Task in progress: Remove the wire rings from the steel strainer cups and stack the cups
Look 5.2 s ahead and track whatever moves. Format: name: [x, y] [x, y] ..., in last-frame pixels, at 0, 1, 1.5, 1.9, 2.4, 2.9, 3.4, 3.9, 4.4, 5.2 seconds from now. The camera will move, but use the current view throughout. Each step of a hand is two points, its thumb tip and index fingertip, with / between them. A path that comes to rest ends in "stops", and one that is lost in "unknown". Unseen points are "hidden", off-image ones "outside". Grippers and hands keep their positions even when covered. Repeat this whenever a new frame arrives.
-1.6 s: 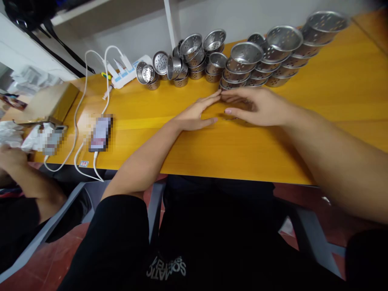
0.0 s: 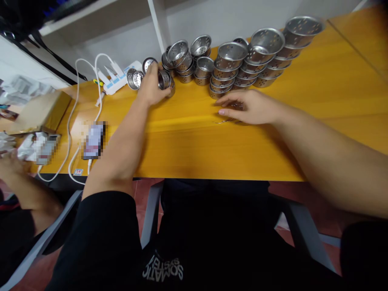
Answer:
steel strainer cup: [162, 79] [202, 110] [202, 107] [203, 106] [196, 99] [189, 96] [184, 102] stops
steel strainer cup: [168, 82] [208, 129] [208, 129] [208, 129] [208, 129] [208, 129] [209, 122] [205, 113] [205, 115] [185, 85]
left hand: [176, 88]/[164, 72] [216, 124]/[206, 83] [211, 123]/[203, 88] [214, 125]/[210, 94] [204, 113]/[196, 88] [195, 104]/[184, 85] [211, 140]/[210, 111] [212, 129]/[210, 103] [211, 131]/[211, 107] [191, 96]/[180, 70]
right hand: [217, 113]/[211, 106] [224, 96]/[213, 91] [209, 122]/[204, 114] [210, 119]/[208, 110] [215, 118]/[214, 112] [230, 120]/[235, 115] [227, 112]/[218, 112] [215, 126]/[208, 117] [214, 126]/[218, 121] [223, 118]/[226, 114]

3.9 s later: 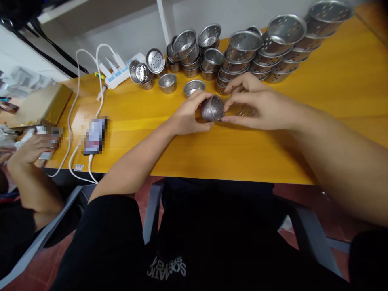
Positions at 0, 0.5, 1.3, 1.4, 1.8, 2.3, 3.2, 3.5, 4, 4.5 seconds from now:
steel strainer cup: [212, 109] [211, 111] [189, 79] [192, 82] [192, 87] stops
steel strainer cup: [168, 82] [168, 82] [168, 82] [168, 82] [168, 82] [168, 82] [168, 84] [166, 82] [214, 100] [212, 105]
left hand: [217, 126]/[217, 99] [217, 129]/[217, 103] [196, 91]/[185, 62] [198, 93]/[189, 66] [203, 96]/[193, 73] [201, 95]/[192, 73] [179, 94]/[169, 89] [176, 86]/[163, 76] [217, 117]/[217, 84] [219, 123]/[220, 93]
right hand: [221, 124]/[214, 113] [220, 123]/[225, 118] [230, 115]/[233, 111] [230, 117]/[233, 113] [229, 118]/[228, 114] [229, 117]/[227, 114] [237, 112]/[235, 115] [244, 113]/[245, 116] [222, 116]/[209, 107] [220, 119]/[213, 111]

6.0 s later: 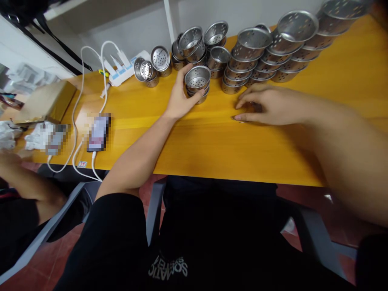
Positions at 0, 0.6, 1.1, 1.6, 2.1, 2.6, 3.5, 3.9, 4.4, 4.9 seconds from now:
steel strainer cup: [199, 99] [193, 94] [190, 94] stops
steel strainer cup: [199, 91] [191, 87] stops
steel strainer cup: [198, 79] [190, 76] [192, 74] [191, 75] stops
steel strainer cup: [219, 57] [219, 57] [219, 57] [216, 57] [209, 32] [220, 99] [218, 104] [208, 104] [176, 61] [183, 73]
left hand: [204, 89]/[192, 59] [199, 87]/[191, 58] [198, 79]/[206, 58] [218, 68]/[213, 63] [201, 31]/[195, 55] [224, 110]/[219, 76] [221, 120]/[224, 92] [215, 116]/[215, 86] [192, 75]/[185, 46] [193, 78]/[180, 57]
right hand: [235, 118]/[235, 112] [234, 117]/[234, 111] [232, 118]/[229, 113] [231, 116]/[232, 111] [233, 111]/[233, 108] [225, 114]/[212, 103] [224, 119]/[221, 111] [237, 105]/[235, 99] [233, 115]/[234, 112] [233, 115]/[230, 111]

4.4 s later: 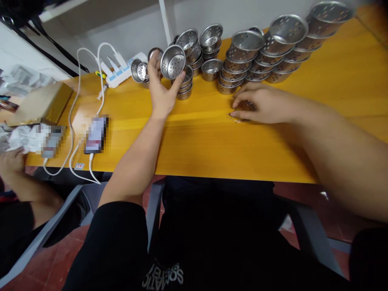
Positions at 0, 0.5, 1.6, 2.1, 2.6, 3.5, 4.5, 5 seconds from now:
steel strainer cup: [173, 62] [180, 74] [177, 74] [179, 76] [177, 76] [181, 73] stops
steel strainer cup: [212, 70] [212, 70] [212, 70] [212, 70] [212, 70] [209, 75] [221, 101] [220, 105]
left hand: [189, 76]/[182, 48] [190, 79]/[177, 59] [200, 87]/[195, 51] [200, 110]/[214, 69] [203, 95]/[200, 52] [206, 91]/[213, 80] [211, 114]/[220, 102] [214, 118]/[224, 89]
right hand: [230, 115]/[230, 112] [230, 115]/[227, 112] [230, 116]/[227, 112] [230, 116]/[229, 111] [231, 116]/[228, 112] [231, 113]/[235, 111] [222, 115]/[219, 114] [223, 117]/[222, 119]

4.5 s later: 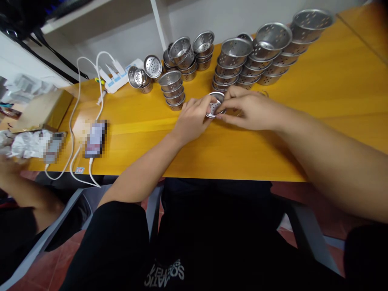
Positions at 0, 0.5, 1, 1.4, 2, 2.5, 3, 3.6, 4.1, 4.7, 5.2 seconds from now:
steel strainer cup: [215, 104] [214, 108] [212, 107] [209, 107] [211, 105] [211, 104] [178, 74] [168, 72] [166, 75] [166, 76] [169, 75]
left hand: [207, 117]/[214, 105] [210, 121]/[217, 93] [216, 118]/[218, 94] [210, 118]/[217, 94] [213, 116]/[219, 91] [213, 113]/[214, 90] [189, 94]/[173, 62] [175, 76]/[166, 58] [177, 81]/[161, 56] [175, 71]/[165, 56] [187, 85]/[166, 51]
right hand: [215, 118]/[213, 117] [217, 120]/[217, 121] [219, 117]/[215, 115] [217, 113]/[218, 112] [216, 116]/[211, 108] [214, 116]/[214, 110] [227, 113]/[231, 106] [224, 118]/[229, 114] stops

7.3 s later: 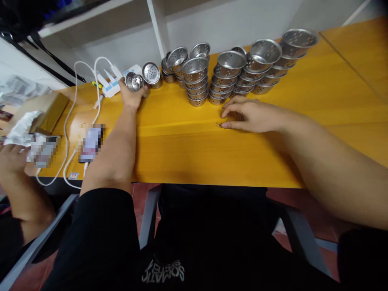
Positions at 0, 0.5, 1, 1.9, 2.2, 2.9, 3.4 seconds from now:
steel strainer cup: [132, 82] [120, 67] [198, 110] [204, 115] [205, 114] [204, 116] [201, 112]
steel strainer cup: [138, 83] [131, 71] [196, 120] [202, 128] [204, 131] stops
left hand: [146, 84]/[141, 84] [149, 76]/[145, 61] [209, 127]/[200, 101] [210, 131]/[208, 101] [209, 131]/[209, 98] [209, 132]/[209, 99] [204, 130]/[202, 97]
right hand: [222, 127]/[222, 121] [221, 127]/[221, 121] [219, 115]/[213, 109] [211, 124]/[207, 127] [210, 125]/[206, 119] [212, 124]/[215, 119] [211, 131]/[211, 123]

